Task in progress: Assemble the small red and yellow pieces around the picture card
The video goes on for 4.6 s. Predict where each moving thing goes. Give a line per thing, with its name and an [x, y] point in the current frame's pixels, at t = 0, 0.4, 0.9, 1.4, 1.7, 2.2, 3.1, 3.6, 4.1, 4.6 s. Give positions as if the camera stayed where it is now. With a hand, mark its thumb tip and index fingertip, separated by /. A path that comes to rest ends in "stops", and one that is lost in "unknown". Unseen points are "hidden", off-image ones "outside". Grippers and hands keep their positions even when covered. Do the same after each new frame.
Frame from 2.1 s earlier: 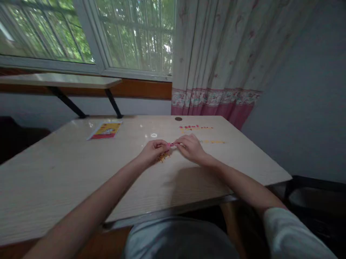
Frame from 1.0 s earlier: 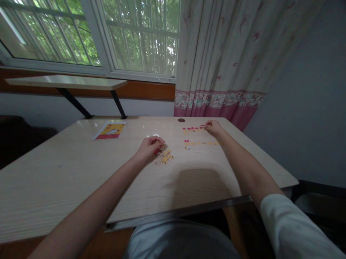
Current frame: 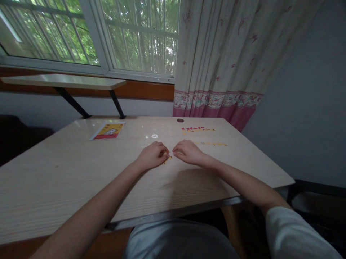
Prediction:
yellow puzzle piece: hidden [169, 155] [171, 150] [174, 147] [187, 134] [187, 134] [193, 147] hidden hidden hidden
left hand: [168, 155]/[168, 154] [169, 156]/[168, 156] [172, 148]/[170, 149] [172, 147]/[170, 147] [168, 146]/[166, 146] [166, 147]/[166, 146] [167, 151]/[167, 152] [168, 154]/[169, 154] [168, 154]/[170, 156] [169, 153]/[172, 153]
right hand: [174, 154]/[173, 153] [171, 158]/[171, 157] [174, 150]/[175, 151] [179, 145]/[179, 146] [192, 135]/[190, 135] [192, 136]/[191, 136] [198, 146]/[197, 148] [185, 153]/[184, 155] [180, 155]/[177, 155] [176, 153]/[174, 152]

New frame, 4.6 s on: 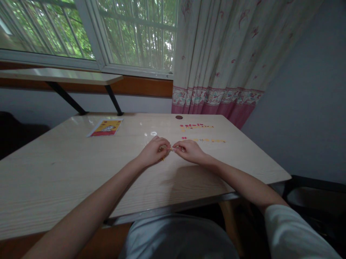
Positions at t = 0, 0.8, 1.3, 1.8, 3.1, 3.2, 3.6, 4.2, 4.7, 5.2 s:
yellow puzzle piece: [171, 149] [173, 147] [172, 149] [174, 144] [189, 131] stops
yellow puzzle piece: hidden hidden hidden hidden hidden hidden [168, 144] [170, 147] [171, 151] [181, 134]
left hand: [168, 150]/[170, 150] [171, 145]/[170, 147] [170, 147]/[169, 149] [170, 143]/[168, 145] [163, 151]/[164, 152] [164, 150]/[164, 151] [169, 143]/[167, 143] [172, 146]/[170, 142] [171, 150]/[169, 143] [168, 142]/[166, 140]
right hand: [174, 150]/[173, 149] [174, 149]/[174, 150] [173, 151]/[172, 146] [176, 148]/[174, 142] [190, 132]/[189, 131] [190, 132]/[189, 130] [181, 140]/[179, 137] [174, 147]/[171, 145] [173, 149]/[172, 150] [184, 136]/[183, 136]

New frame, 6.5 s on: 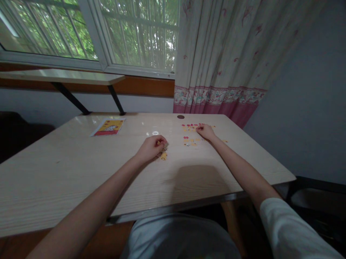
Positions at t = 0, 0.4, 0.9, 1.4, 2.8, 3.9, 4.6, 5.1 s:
yellow puzzle piece: hidden hidden [164, 155] [164, 155] [173, 144] [199, 140] [201, 144] [201, 144]
left hand: [164, 144]/[166, 145] [165, 155]/[167, 153] [165, 160]/[168, 156] [163, 157]/[167, 156] [172, 143]/[169, 142] [170, 144]/[168, 143] [169, 150]/[170, 152] [167, 156]/[169, 155]
right hand: [197, 130]/[196, 131] [190, 134]/[188, 134] [177, 149]/[175, 150] [177, 150]/[175, 152] [177, 143]/[177, 144] [203, 141]/[204, 142] [206, 144]/[205, 146] [186, 148]/[184, 150]

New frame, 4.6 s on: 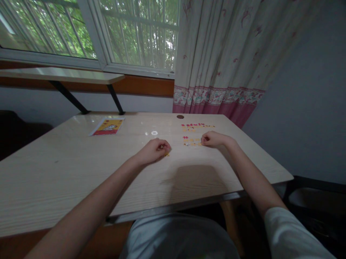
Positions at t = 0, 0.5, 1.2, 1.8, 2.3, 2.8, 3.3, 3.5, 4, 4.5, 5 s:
left hand: [169, 150]/[170, 152] [166, 156]/[169, 155] stops
right hand: [205, 144]/[204, 145] [185, 148]/[184, 150] [174, 157]/[171, 156] [176, 157]/[174, 157] [173, 157]/[173, 154] [174, 158]/[173, 154] [175, 158]/[174, 154] [175, 157]/[174, 154] [175, 157]/[173, 155] [176, 157]/[175, 155] [172, 155]/[174, 154]

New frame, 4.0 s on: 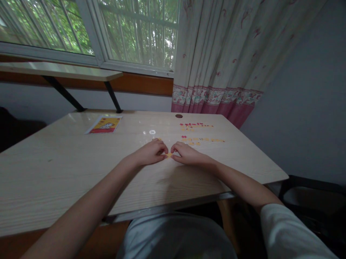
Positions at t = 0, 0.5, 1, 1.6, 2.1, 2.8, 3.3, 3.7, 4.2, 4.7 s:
yellow puzzle piece: [169, 155] [170, 155] [168, 153] [170, 153] [171, 149] [171, 147] [171, 145] [178, 136] stops
left hand: [165, 156]/[168, 155] [165, 156]/[167, 156] [167, 156]/[168, 156] [169, 154]/[167, 156] [169, 149]/[167, 152] [170, 145]/[167, 148] [171, 145]/[168, 148] [171, 146]/[168, 148] [170, 150]/[169, 152] [168, 154]/[168, 157]
right hand: [173, 157]/[172, 154] [174, 157]/[173, 154] [170, 154]/[173, 154] [173, 152]/[173, 153] [174, 151]/[172, 150] [174, 146]/[174, 145] [174, 145]/[175, 145] [181, 137]/[180, 137] stops

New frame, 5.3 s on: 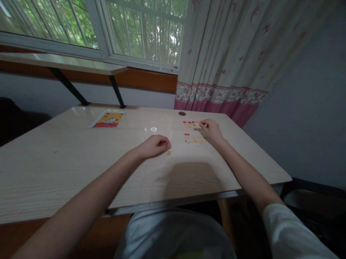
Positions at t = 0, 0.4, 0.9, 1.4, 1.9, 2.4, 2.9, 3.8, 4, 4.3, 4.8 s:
yellow puzzle piece: [198, 124] [204, 128] [201, 128] stops
yellow puzzle piece with dark marking: [169, 153] [169, 153] [169, 153] [169, 153] [168, 154] [168, 154] [168, 154] [174, 144] [174, 143] [175, 141] [176, 139]
left hand: [169, 147]/[169, 150] [168, 146]/[169, 149] [168, 146]/[168, 149] [170, 155]/[169, 151] [168, 157]/[168, 155] [170, 158]/[168, 151] [169, 159]/[169, 153] [177, 144]/[172, 144] [176, 143]/[172, 143] [177, 144]/[174, 146] [173, 142]/[172, 144]
right hand: [200, 124]/[199, 125] [206, 128]/[205, 128] [203, 130]/[200, 129] [198, 129]/[195, 128] [177, 145]/[174, 144] [178, 144]/[174, 143] [173, 153]/[172, 154] [174, 147]/[173, 146] [175, 145]/[174, 144] [176, 141]/[176, 142] [176, 143]/[176, 137]

